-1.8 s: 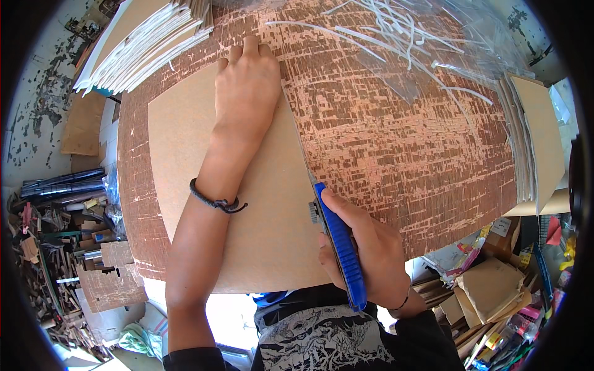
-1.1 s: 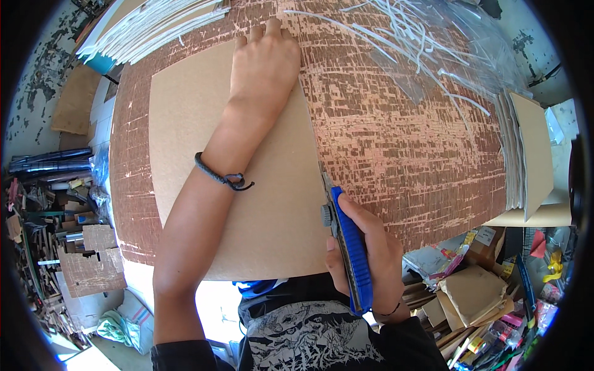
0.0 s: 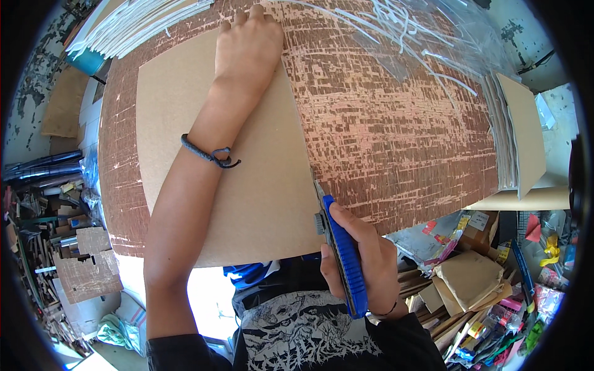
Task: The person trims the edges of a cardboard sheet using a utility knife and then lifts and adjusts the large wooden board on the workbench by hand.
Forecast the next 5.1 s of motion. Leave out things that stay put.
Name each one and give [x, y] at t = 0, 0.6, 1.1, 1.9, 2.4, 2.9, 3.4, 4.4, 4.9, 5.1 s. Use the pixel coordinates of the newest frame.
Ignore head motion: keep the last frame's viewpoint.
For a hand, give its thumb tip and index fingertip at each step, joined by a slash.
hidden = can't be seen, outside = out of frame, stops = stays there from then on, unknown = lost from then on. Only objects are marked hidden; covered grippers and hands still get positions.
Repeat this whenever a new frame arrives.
blue utility knife: [343, 255] [341, 265] [344, 275] [350, 289] [351, 306] [351, 309] [362, 297] [350, 291] [348, 299] [352, 305]
right hand: [325, 255]/[336, 202] [322, 261]/[337, 213] [324, 272]/[338, 227] [331, 287]/[345, 253] [337, 300]/[347, 271] [340, 302]/[349, 277] [343, 293]/[364, 266] [330, 285]/[346, 256] [332, 291]/[346, 262] [333, 303]/[347, 274]

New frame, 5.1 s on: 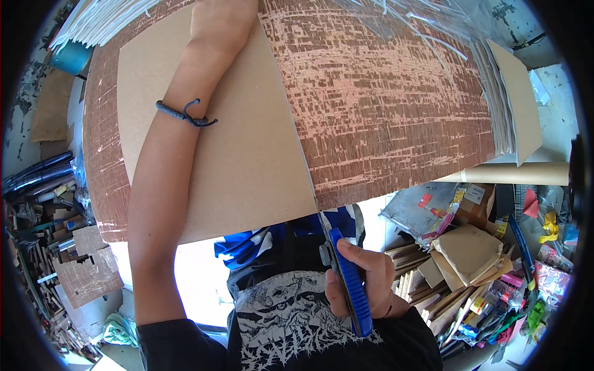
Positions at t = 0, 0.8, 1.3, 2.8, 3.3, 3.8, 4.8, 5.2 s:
blue utility knife: [350, 278] [357, 293] [399, 111] [325, 19] stops
left hand: outside/[229, 1] outside/[231, 4] outside outside outside outside outside outside
right hand: [329, 275]/[342, 241] [341, 283]/[344, 258] [350, 89]/[367, 31] outside outside outside [272, 49]/[280, 47] [277, 68]/[289, 61]

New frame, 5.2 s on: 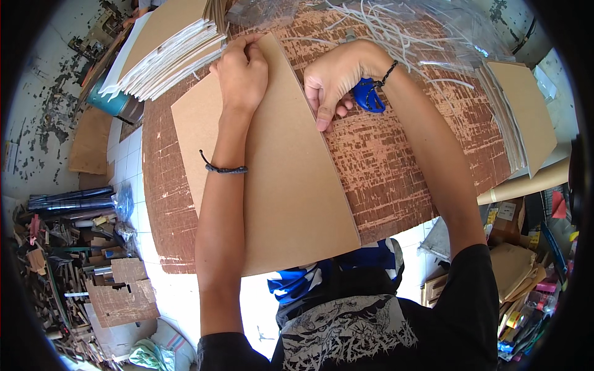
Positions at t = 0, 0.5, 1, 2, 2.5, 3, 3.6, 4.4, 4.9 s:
blue utility knife: [365, 91] [365, 91] [365, 91] [309, 1] [322, 37] [312, 56] [316, 75] [333, 101] [354, 141]
left hand: [253, 47]/[260, 40] [250, 49]/[259, 42] [265, 56]/[264, 45] [280, 70]/[275, 60] [278, 67]/[274, 60] [281, 67]/[278, 58] [285, 65]/[279, 61] [286, 63]/[278, 60] [284, 64]/[274, 57]
right hand: [320, 134]/[328, 124] [322, 132]/[325, 126] [338, 47]/[319, 49] [300, 22]/[306, 10] [298, 40]/[298, 36] [294, 57]/[294, 45] [300, 70]/[299, 58] [314, 94]/[312, 79] [331, 129]/[327, 112]

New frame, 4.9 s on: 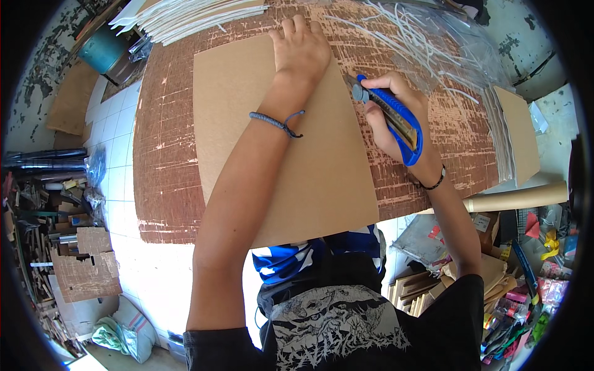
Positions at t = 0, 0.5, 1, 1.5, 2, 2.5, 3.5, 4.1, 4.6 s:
blue utility knife: [393, 117] [404, 157] [412, 187] [425, 231] [416, 259] [455, 189] [362, 52] [394, 78] [365, 41]
left hand: [318, 38]/[307, 29] [319, 39]/[308, 31] [313, 40]/[305, 31] [310, 40]/[304, 29] [315, 35]/[303, 27] [307, 37]/[301, 27] [308, 39]/[305, 35] [304, 39]/[302, 32] [310, 38]/[307, 34]
right hand: [367, 103]/[370, 87] [384, 145]/[385, 125] [392, 174]/[393, 153] [407, 224]/[410, 201] [402, 252]/[406, 230] [429, 176]/[436, 147] [343, 46]/[345, 32] [363, 71]/[362, 57] [344, 37]/[343, 26]

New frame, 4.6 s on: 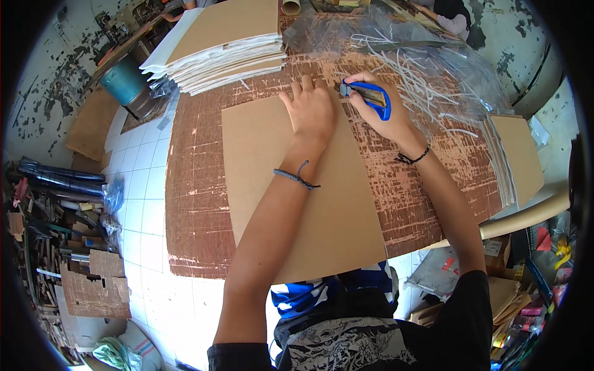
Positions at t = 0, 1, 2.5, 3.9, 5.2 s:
blue utility knife: [368, 96] [365, 94] [404, 189] [404, 217] [416, 250]
right hand: [350, 95]/[349, 85] [348, 94]/[346, 82] [384, 181]/[384, 166] [386, 213]/[388, 190] [400, 243]/[400, 224]

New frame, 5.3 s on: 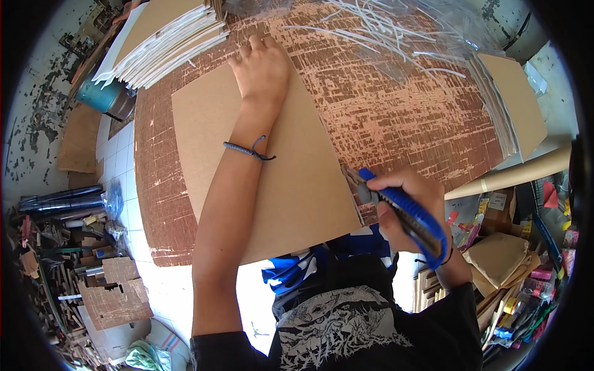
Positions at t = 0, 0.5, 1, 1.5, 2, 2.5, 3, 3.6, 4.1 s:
blue utility knife: [408, 215] [394, 184] [402, 212] [424, 252] [423, 225] [414, 220] [428, 210] [406, 204] [415, 199]
thin trimmed edge strip: hidden [349, 194] [349, 194] [352, 202] [354, 196] [356, 195] [358, 165] [346, 169] [359, 141]
right hand: [380, 205]/[376, 183] [370, 175]/[366, 150] [380, 206]/[374, 184] [403, 245]/[395, 227] [405, 220]/[396, 199] [395, 213]/[385, 194] [410, 204]/[403, 186] [387, 199]/[379, 179] [394, 190]/[389, 169]

